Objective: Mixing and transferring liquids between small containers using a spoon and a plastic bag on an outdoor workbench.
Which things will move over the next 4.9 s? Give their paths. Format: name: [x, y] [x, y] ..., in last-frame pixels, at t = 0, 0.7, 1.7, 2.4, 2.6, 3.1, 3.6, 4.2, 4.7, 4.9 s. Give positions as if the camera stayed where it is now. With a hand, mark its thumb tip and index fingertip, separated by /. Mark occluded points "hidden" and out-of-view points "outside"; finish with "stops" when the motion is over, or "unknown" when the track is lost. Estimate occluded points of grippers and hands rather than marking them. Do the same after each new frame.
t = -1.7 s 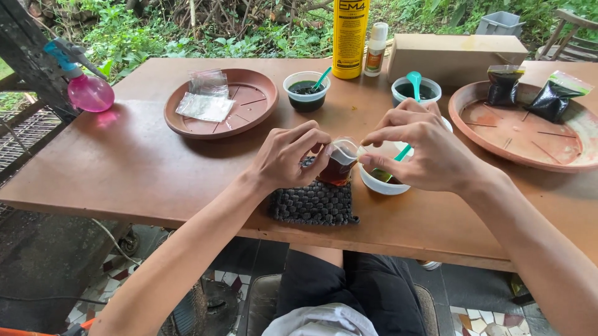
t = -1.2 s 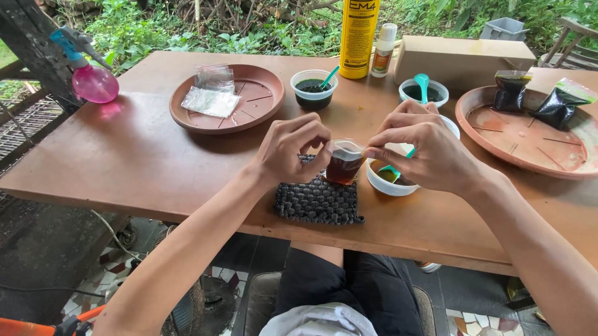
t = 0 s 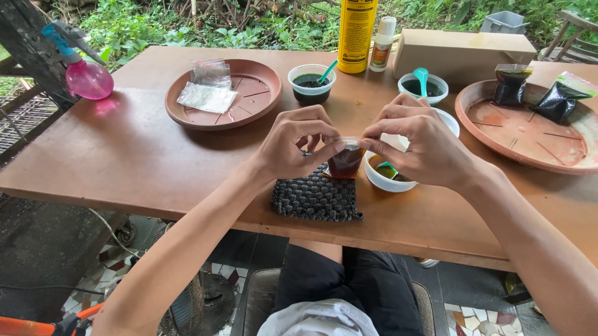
right hand: [361, 146]/[362, 144] [363, 142]/[364, 139] [349, 148]/[350, 143] [349, 143]/[350, 143] [349, 142]/[350, 141] [348, 140]/[350, 138] [349, 141]/[349, 139] stops

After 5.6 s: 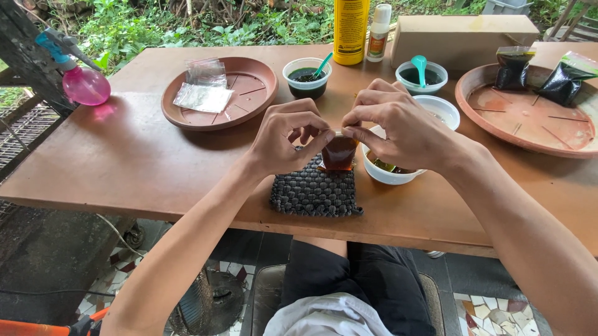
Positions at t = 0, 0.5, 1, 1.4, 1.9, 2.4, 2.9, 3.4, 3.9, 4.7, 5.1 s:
small zip bag of brown liquid: [338, 152] [338, 152] [339, 150] [335, 149] [334, 149] [337, 148] [336, 150] [324, 140] [433, 42] [514, 72] [512, 72]
left hand: [333, 132]/[331, 136] [331, 135]/[325, 136] [329, 129]/[323, 136] [325, 130]/[321, 135] [324, 129]/[320, 134] [324, 130]/[321, 134] [325, 131]/[321, 135] [306, 112]/[311, 110] [310, 109]/[314, 103] [327, 125]/[325, 116] [328, 127]/[326, 117]
right hand: [346, 134]/[343, 133] [347, 135]/[345, 133] [348, 132]/[347, 131] [356, 132]/[354, 130] [355, 129]/[350, 127] [351, 131]/[351, 127] [347, 135]/[342, 133] [330, 126]/[332, 121] [453, 10]/[456, 13] [531, 54]/[533, 53] [527, 53]/[532, 52]

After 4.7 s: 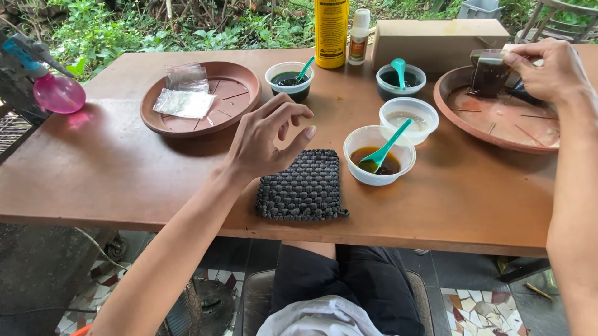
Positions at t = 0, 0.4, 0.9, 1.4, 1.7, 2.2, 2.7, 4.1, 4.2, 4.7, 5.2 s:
plastic cup of amber liquid with spoon: [379, 156] [379, 156] [379, 156] [379, 156] [379, 156] [379, 156] [379, 156] [342, 81] stops
left hand: [311, 129]/[310, 120] [313, 131]/[311, 121] [315, 133]/[311, 124] [317, 136]/[312, 125] [313, 131]/[311, 131] [304, 145]/[287, 158] [312, 155]/[308, 150] [315, 154]/[301, 155] stops
right hand: [504, 56]/[506, 55] [501, 55]/[505, 54] [504, 57]/[509, 56] [500, 62]/[501, 56] [501, 59]/[522, 43] [421, 66]/[425, 50] [398, 185]/[359, 99] [333, 89]/[347, 35] [330, 90]/[348, 26] [269, 90]/[274, 34] [268, 93]/[278, 36]

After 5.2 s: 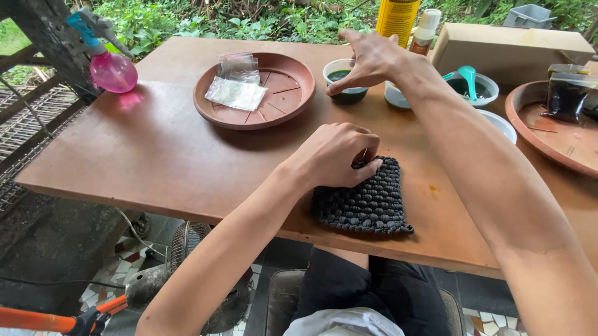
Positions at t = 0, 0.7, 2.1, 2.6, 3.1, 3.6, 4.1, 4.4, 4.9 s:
plastic cup of dark green liquid with spoon: [346, 82] [405, 93] [454, 177] stops
empty clear zip bag: [238, 68] [238, 68] [238, 68] [238, 68] [238, 68] [239, 68] [255, 62] [293, 60] [359, 96]
left hand: [378, 164]/[362, 162] [378, 165]/[366, 162] [334, 84]/[327, 85] [223, 79]/[224, 64] [215, 99]/[214, 74] [214, 80]/[219, 66] [232, 45]/[231, 20] [281, 47]/[272, 9] [358, 89]/[362, 45]
right hand: [326, 92]/[341, 33] [385, 109]/[389, 24] [452, 133]/[465, 54] [531, 29]/[534, 39] [579, 18]/[573, 35] [576, 18]/[565, 59] [570, 29]/[561, 61] [575, 16]/[569, 63] [551, 30]/[551, 62]

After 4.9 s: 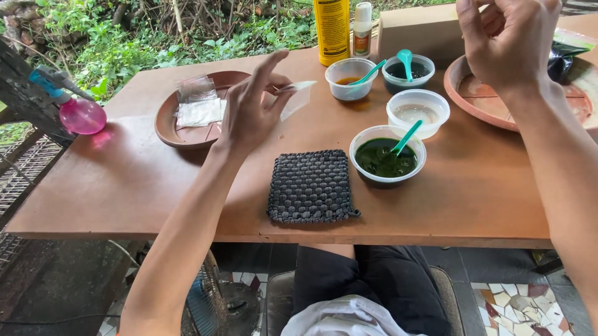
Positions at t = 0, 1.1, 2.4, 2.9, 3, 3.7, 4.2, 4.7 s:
empty clear zip bag: [294, 98] [324, 114] [339, 124] [340, 120] [337, 119] [343, 93] [340, 88] [343, 85]
left hand: [297, 91]/[282, 52] [330, 119]/[322, 94] [347, 141]/[347, 111] [344, 141]/[335, 127] [343, 139]/[332, 128] [328, 118]/[319, 104] [325, 117]/[314, 112] [321, 112]/[312, 109]
right hand: [462, 3]/[472, 31] [341, 124]/[335, 109] [348, 133]/[350, 120] [350, 131]/[354, 119] [349, 132]/[347, 116] [380, 67]/[378, 74] [368, 84]/[370, 89] [372, 76]/[374, 82]

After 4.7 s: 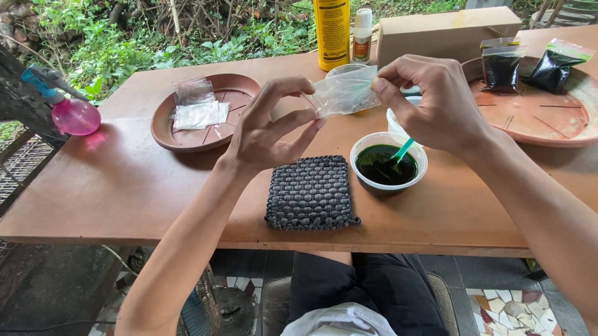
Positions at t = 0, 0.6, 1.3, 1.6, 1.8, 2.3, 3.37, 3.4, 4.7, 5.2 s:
empty clear zip bag: [346, 92] [352, 98] [355, 100] [354, 103] [353, 94] [338, 69] [357, 98] [357, 98] [353, 96] [348, 104]
left hand: [323, 119]/[315, 116] [327, 124]/[317, 123] [329, 127]/[319, 126] [328, 127]/[318, 127] [328, 121]/[318, 119] [312, 104]/[304, 100] [332, 126]/[318, 125] [332, 126]/[318, 125] [338, 129]/[323, 108] [343, 151]/[328, 70]
right hand: [376, 84]/[377, 90] [380, 72]/[379, 85] [387, 61]/[382, 73] [383, 66]/[384, 71] [384, 66]/[383, 71] [375, 79]/[375, 87] [393, 61]/[390, 64] [392, 61]/[391, 65] [351, 118]/[356, 64] [348, 129]/[346, 78]

